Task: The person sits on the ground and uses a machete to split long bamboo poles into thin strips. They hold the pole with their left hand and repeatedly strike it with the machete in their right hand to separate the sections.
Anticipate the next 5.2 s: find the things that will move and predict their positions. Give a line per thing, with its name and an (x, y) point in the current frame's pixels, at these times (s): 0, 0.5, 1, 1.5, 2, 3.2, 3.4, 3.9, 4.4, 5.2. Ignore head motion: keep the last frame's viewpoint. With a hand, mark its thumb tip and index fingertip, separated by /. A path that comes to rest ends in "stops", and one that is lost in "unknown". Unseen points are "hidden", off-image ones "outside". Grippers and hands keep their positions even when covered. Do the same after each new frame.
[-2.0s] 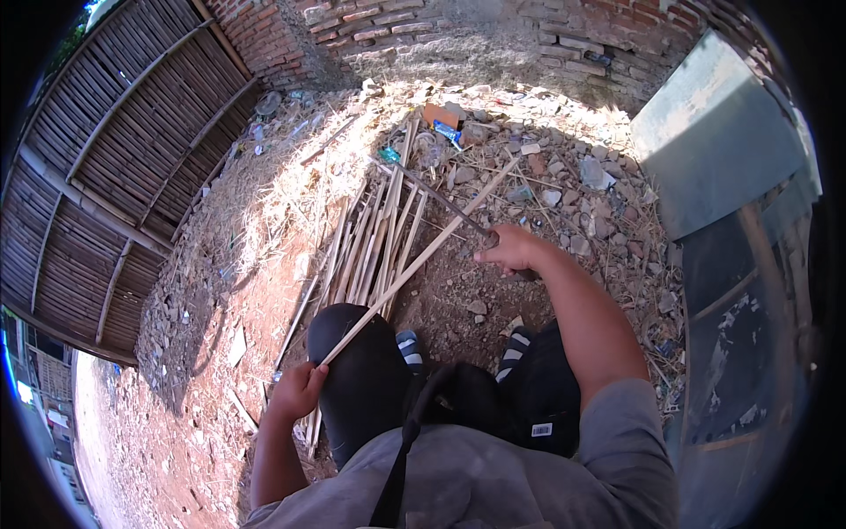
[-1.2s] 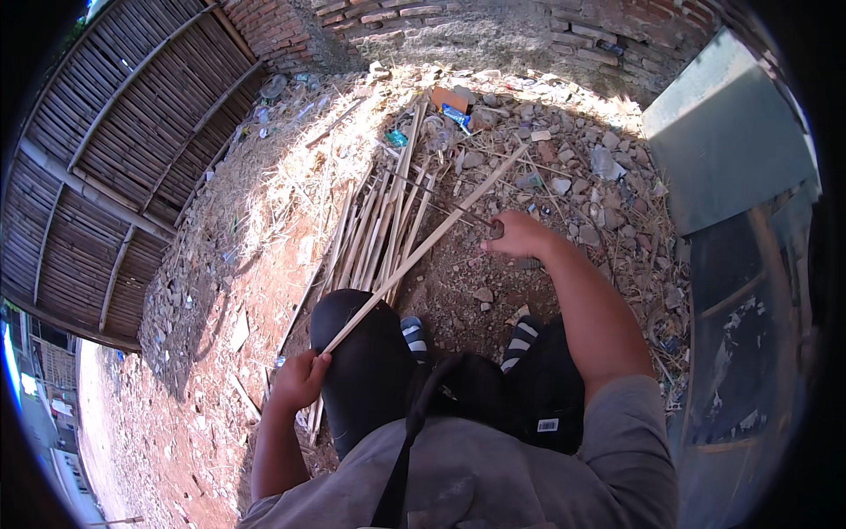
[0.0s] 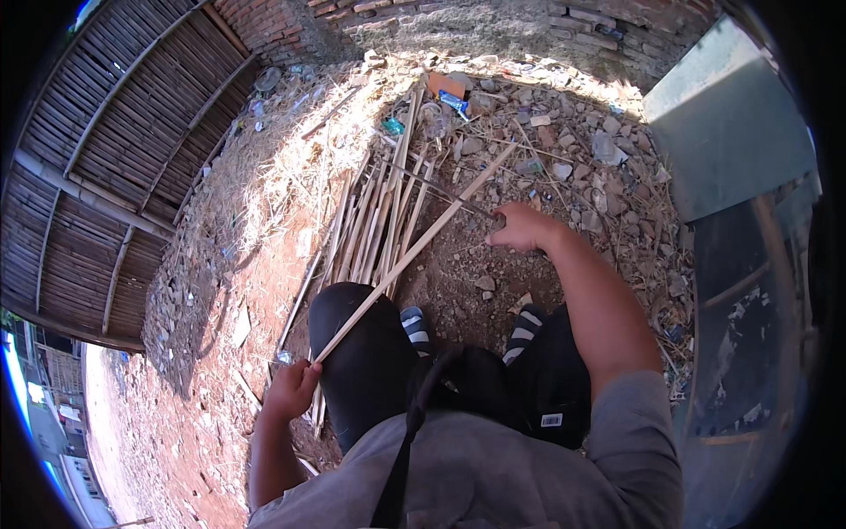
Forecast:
machete: (452, 196) (424, 229) (403, 261) (400, 283) (405, 275) (479, 188) (413, 246) (410, 242) (413, 247) (446, 194)
long bamboo strip: (407, 258) (409, 263) (405, 267) (407, 265) (408, 276) (409, 266) (408, 264) (404, 258) (401, 269) (391, 257)
right hand: (488, 244)/(495, 221) (473, 265)/(474, 237) (466, 283)/(461, 251) (458, 290)/(464, 275) (466, 286)/(466, 268) (499, 230)/(511, 217) (474, 268)/(480, 246) (470, 258)/(478, 236) (475, 265)/(479, 233) (487, 239)/(492, 218)

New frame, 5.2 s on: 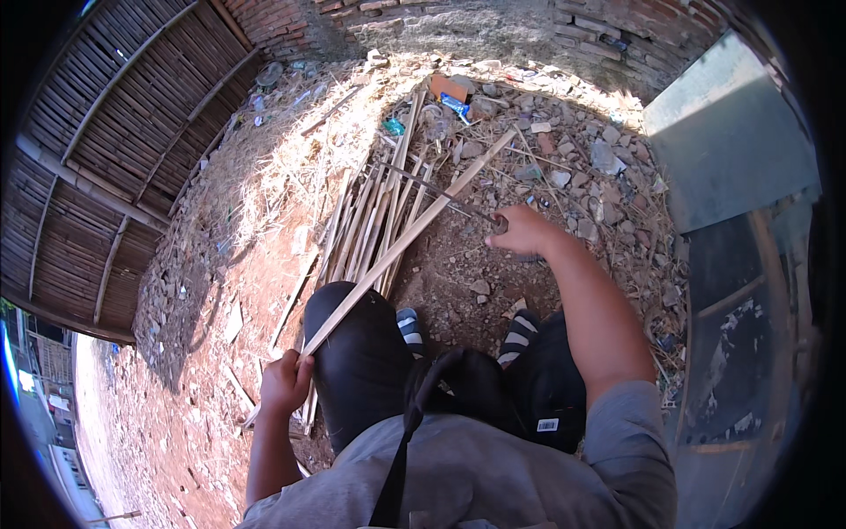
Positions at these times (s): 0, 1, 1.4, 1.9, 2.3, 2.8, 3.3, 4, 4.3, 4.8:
machete: (447, 197) (404, 257) (422, 222) (403, 261) (420, 235) (407, 244) (400, 258) (447, 194) (419, 247) (437, 210)
long bamboo strip: (389, 258) (391, 269) (381, 262) (388, 271) (393, 282) (386, 267) (390, 256) (391, 267) (396, 272) (387, 274)
left hand: (311, 359)/(296, 370) (314, 367)/(301, 378) (314, 365)/(301, 378) (321, 367)/(307, 376) (323, 365)/(307, 373) (321, 361)/(308, 371) (319, 361)/(306, 370) (317, 374)/(304, 381) (311, 376)/(299, 383) (307, 379)/(294, 386)
right hand: (486, 243)/(492, 222) (465, 275)/(468, 254) (473, 258)/(482, 242) (465, 268)/(470, 255) (472, 264)/(478, 245) (462, 269)/(465, 240) (464, 272)/(466, 248) (491, 237)/(501, 229) (482, 258)/(485, 237) (492, 239)/(501, 220)

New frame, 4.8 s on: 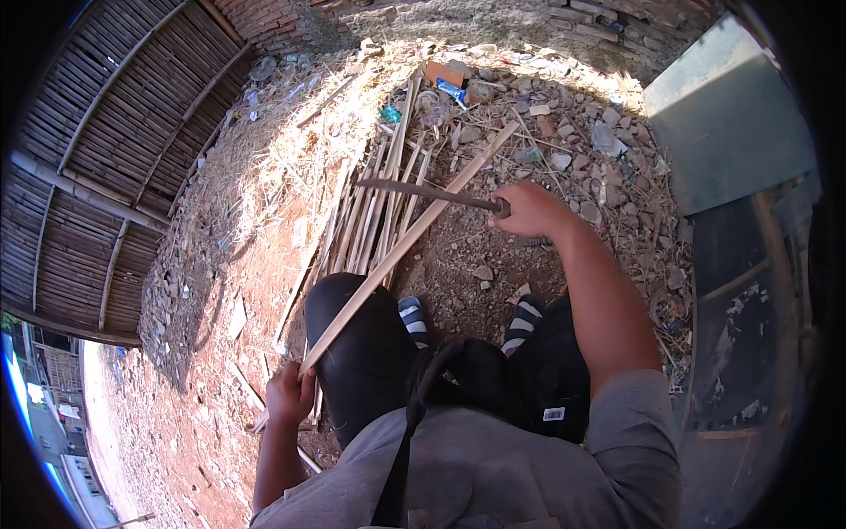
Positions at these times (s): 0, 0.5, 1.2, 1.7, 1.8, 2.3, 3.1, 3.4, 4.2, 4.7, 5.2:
machete: (439, 194) (465, 159) (495, 159) (462, 161) (439, 190) (436, 200) (459, 174) (466, 163) (466, 177) (469, 161) (436, 202)
long bamboo strip: (390, 261) (382, 262) (384, 260) (377, 260) (380, 261) (379, 259) (383, 256) (378, 263) (374, 267) (377, 263) (373, 274)
left hand: (311, 370)/(298, 378) (305, 373)/(295, 378) (302, 374)/(292, 379) (300, 374)/(290, 379) (302, 374)/(292, 381) (294, 371)/(292, 386) (302, 371)/(290, 377) (304, 374)/(288, 380) (308, 379)/(287, 375) (307, 376)/(285, 376) (298, 372)/(280, 380)
right hand: (496, 223)/(505, 203) (505, 214)/(515, 194) (514, 203)/(525, 182) (504, 216)/(514, 200) (494, 226)/(504, 208) (493, 229)/(501, 206) (506, 219)/(515, 199) (509, 215)/(519, 197) (512, 220)/(522, 198) (515, 214)/(524, 193) (496, 231)/(501, 215)

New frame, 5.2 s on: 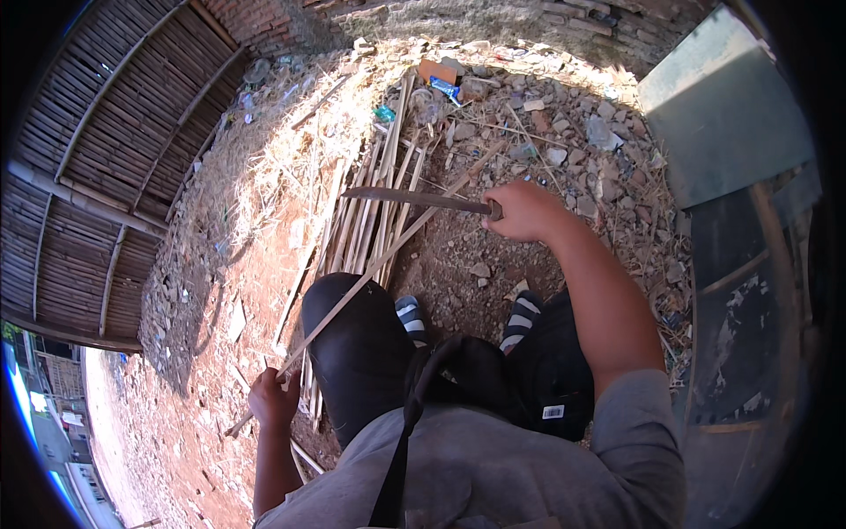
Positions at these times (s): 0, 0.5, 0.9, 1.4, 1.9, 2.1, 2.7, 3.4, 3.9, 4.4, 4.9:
machete: (430, 200) (412, 226) (433, 201) (415, 217) (405, 245) (448, 189) (453, 164) (406, 228) (458, 147) (398, 245) (409, 217)
left hand: (296, 374)/(279, 382) (294, 376)/(279, 386) (295, 377)/(280, 388) (292, 382)/(277, 394) (290, 387)/(276, 400) (286, 388)/(272, 400) (287, 389)/(274, 398) (294, 388)/(280, 396) (298, 391)/(285, 400) (311, 375)/(302, 375) (312, 379)/(303, 378)
right hand: (490, 228)/(495, 211) (479, 239)/(486, 223) (491, 229)/(495, 213) (481, 235)/(484, 223) (469, 249)/(473, 230) (495, 217)/(505, 208) (497, 206)/(508, 196) (470, 229)/(479, 213) (503, 196)/(516, 177) (462, 259)/(467, 234) (466, 249)/(471, 225)

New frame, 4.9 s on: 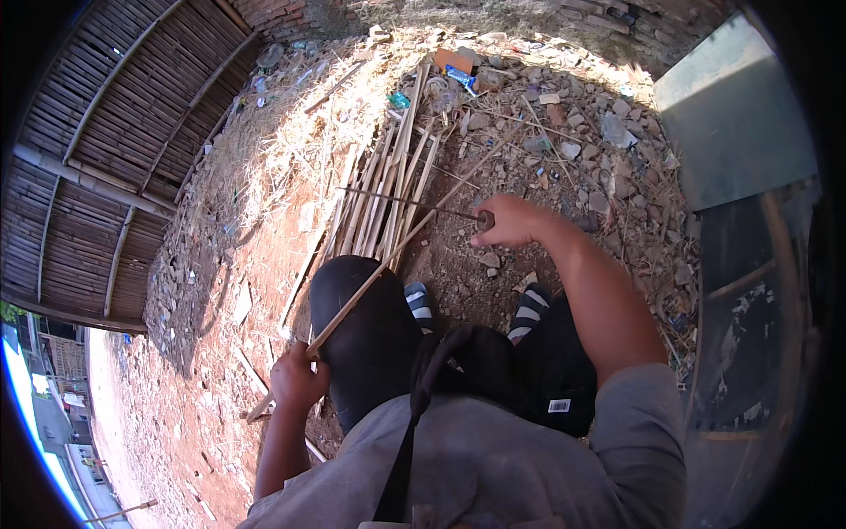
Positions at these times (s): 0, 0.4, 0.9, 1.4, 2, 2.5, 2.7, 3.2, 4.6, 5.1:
machete: (423, 205) (426, 208) (450, 181) (477, 147) (466, 154) (502, 141) (503, 130) (461, 148) (414, 219) (431, 199)
right hand: (479, 240)/(484, 217) (488, 233)/(491, 210) (498, 225)/(503, 212) (507, 206)/(515, 190) (501, 210)/(510, 192) (512, 189)/(530, 168) (521, 184)/(539, 158) (501, 200)/(516, 184) (471, 249)/(477, 225) (474, 239)/(479, 215)

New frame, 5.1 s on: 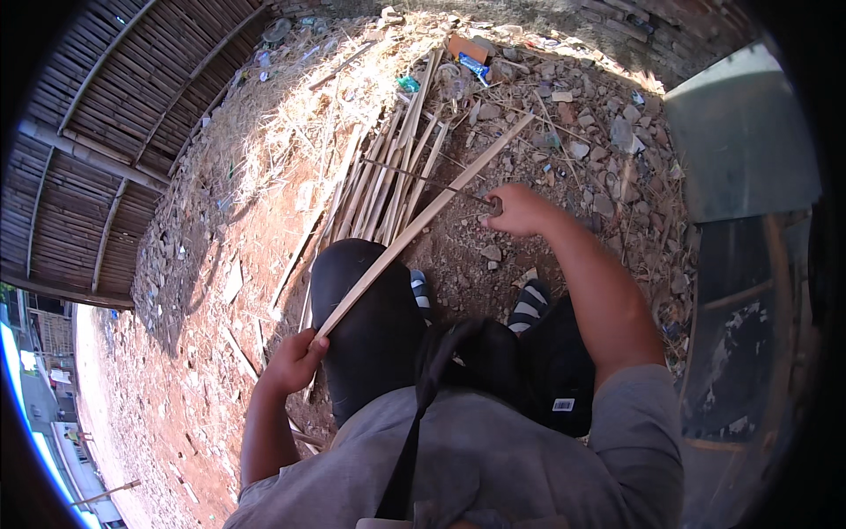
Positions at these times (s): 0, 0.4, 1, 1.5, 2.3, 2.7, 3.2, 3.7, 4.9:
machete: (439, 185) (450, 167) (411, 200) (414, 209) (418, 205) (425, 198) (430, 185) (414, 195) (454, 159)
long bamboo strip: (410, 233) (408, 233) (405, 221) (398, 219) (406, 227) (405, 226) (404, 222) (405, 215) (405, 229)
right hand: (481, 229)/(487, 205) (488, 224)/(495, 199) (467, 241)/(473, 215) (475, 233)/(481, 211) (472, 237)/(479, 221) (473, 229)/(480, 217) (480, 223)/(483, 208) (476, 226)/(479, 206) (492, 209)/(500, 191)

